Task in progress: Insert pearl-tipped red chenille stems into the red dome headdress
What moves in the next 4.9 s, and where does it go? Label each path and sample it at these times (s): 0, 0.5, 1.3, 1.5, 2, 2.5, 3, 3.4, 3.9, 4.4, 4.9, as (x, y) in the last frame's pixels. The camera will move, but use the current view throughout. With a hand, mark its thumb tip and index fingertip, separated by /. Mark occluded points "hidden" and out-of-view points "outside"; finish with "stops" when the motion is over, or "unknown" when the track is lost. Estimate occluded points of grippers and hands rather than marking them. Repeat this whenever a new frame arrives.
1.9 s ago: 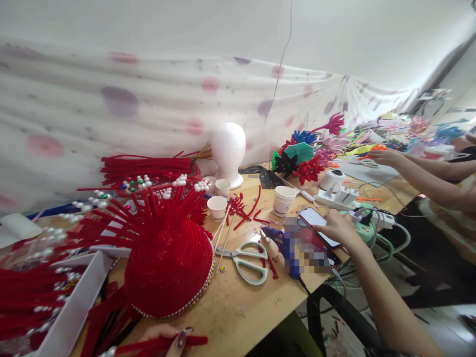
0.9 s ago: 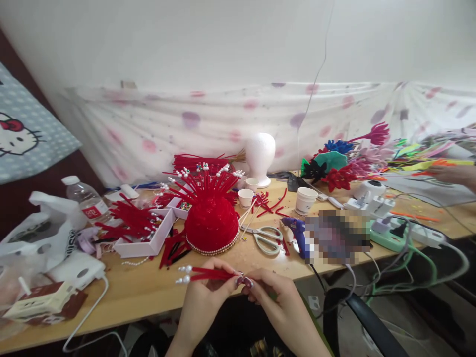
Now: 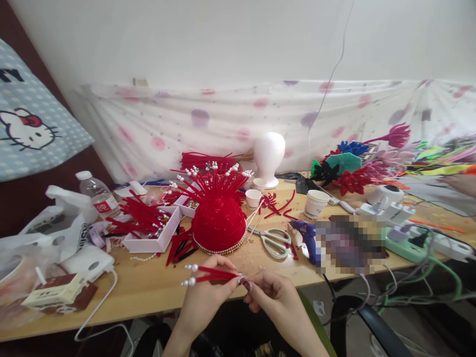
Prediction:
pearl-tipped red chenille stem pair: (212, 276) (214, 291) (206, 277) (201, 265) (177, 225) (199, 224) (205, 224) (210, 226) (206, 225) (197, 226) (194, 218)
left hand: (239, 277)/(233, 272) (238, 280)/(237, 277) (226, 263)/(224, 265) (218, 253)/(216, 255) (193, 223)/(196, 218) (207, 226)/(209, 213) (210, 229)/(211, 210) (209, 233)/(213, 216) (207, 233)/(212, 217) (203, 230)/(200, 214) (208, 219)/(209, 207)
right hand: (244, 281)/(244, 292) (243, 280)/(250, 297) (231, 264)/(233, 276) (226, 256)/(225, 263) unknown

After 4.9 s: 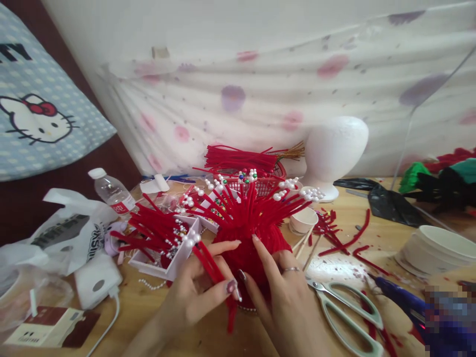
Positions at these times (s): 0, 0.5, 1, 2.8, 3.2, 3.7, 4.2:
pearl-tipped red chenille stem pair: (211, 269) (235, 264) (235, 262) (276, 336) (279, 336) stops
blue hot glue gun: (416, 309) (416, 309) (416, 309) hidden outside outside outside
left hand: (234, 278)/(238, 244) (243, 273)/(251, 235) (253, 271)/(249, 241) (297, 338)/(279, 335) (298, 334)/(277, 332) (301, 341)/(279, 333) (301, 343)/(280, 332)
right hand: (248, 271)/(255, 238) (250, 273)/(255, 239) (256, 272)/(267, 238) unknown

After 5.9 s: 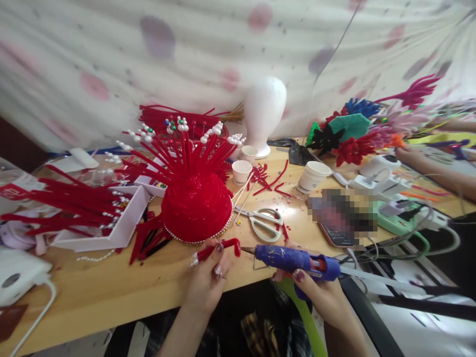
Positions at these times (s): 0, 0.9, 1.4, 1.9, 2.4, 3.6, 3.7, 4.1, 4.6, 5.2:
pearl-tipped red chenille stem pair: (214, 249) (195, 295) (232, 298) (277, 184) (246, 157) (234, 161) (233, 162) stops
blue hot glue gun: (294, 261) (310, 214) stops
left hand: (222, 246)/(217, 245) (213, 260)/(194, 257) (230, 267)/(252, 251) (210, 215)/(221, 199) (200, 191)/(205, 186) (214, 201)/(214, 183) stops
right hand: (290, 268)/(277, 279) (328, 253)/(332, 248) (245, 294)/(219, 296) (264, 184)/(258, 185) (242, 158)/(238, 164) (223, 169)/(220, 166) (223, 170)/(219, 168) (221, 171)/(217, 170) stops

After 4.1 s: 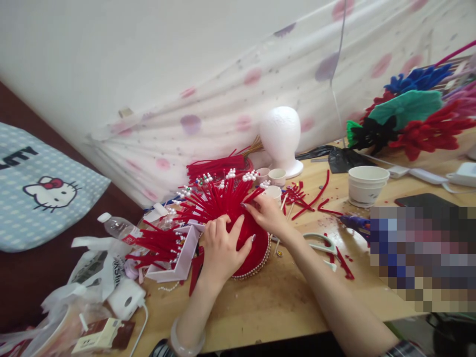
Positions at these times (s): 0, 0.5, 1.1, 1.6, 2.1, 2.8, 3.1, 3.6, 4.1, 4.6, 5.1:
left hand: (247, 235)/(242, 216) (247, 236)/(242, 216) (246, 236)/(241, 218) (243, 236)/(243, 242) (249, 231)/(246, 230) (251, 253)/(260, 251) (267, 281)/(253, 254) (266, 291)/(256, 267) (258, 288)/(254, 270) (232, 262)/(245, 250) (181, 241)/(191, 233)

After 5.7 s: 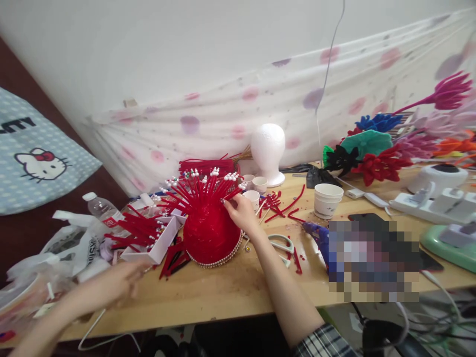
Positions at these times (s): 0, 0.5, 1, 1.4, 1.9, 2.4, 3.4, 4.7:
left hand: (147, 272)/(152, 265) (148, 270)/(143, 267) (180, 274)/(177, 280) (177, 266)/(183, 264) (159, 279)/(158, 288) (159, 264)/(162, 271) (150, 273)/(157, 291) (149, 259)/(150, 246)

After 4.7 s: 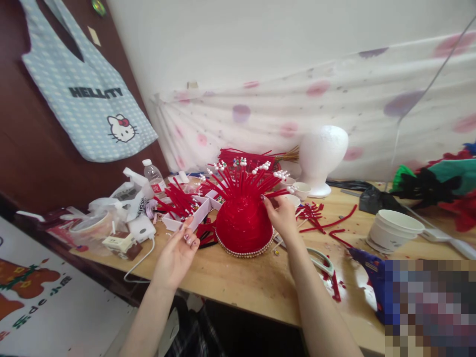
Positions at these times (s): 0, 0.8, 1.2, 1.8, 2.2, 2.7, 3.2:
left hand: (189, 230)/(192, 219) (198, 235)/(198, 230) (188, 229)/(184, 246) (201, 242)/(185, 249) (205, 252)/(197, 237) (196, 231)/(192, 231) (190, 235)/(187, 232)

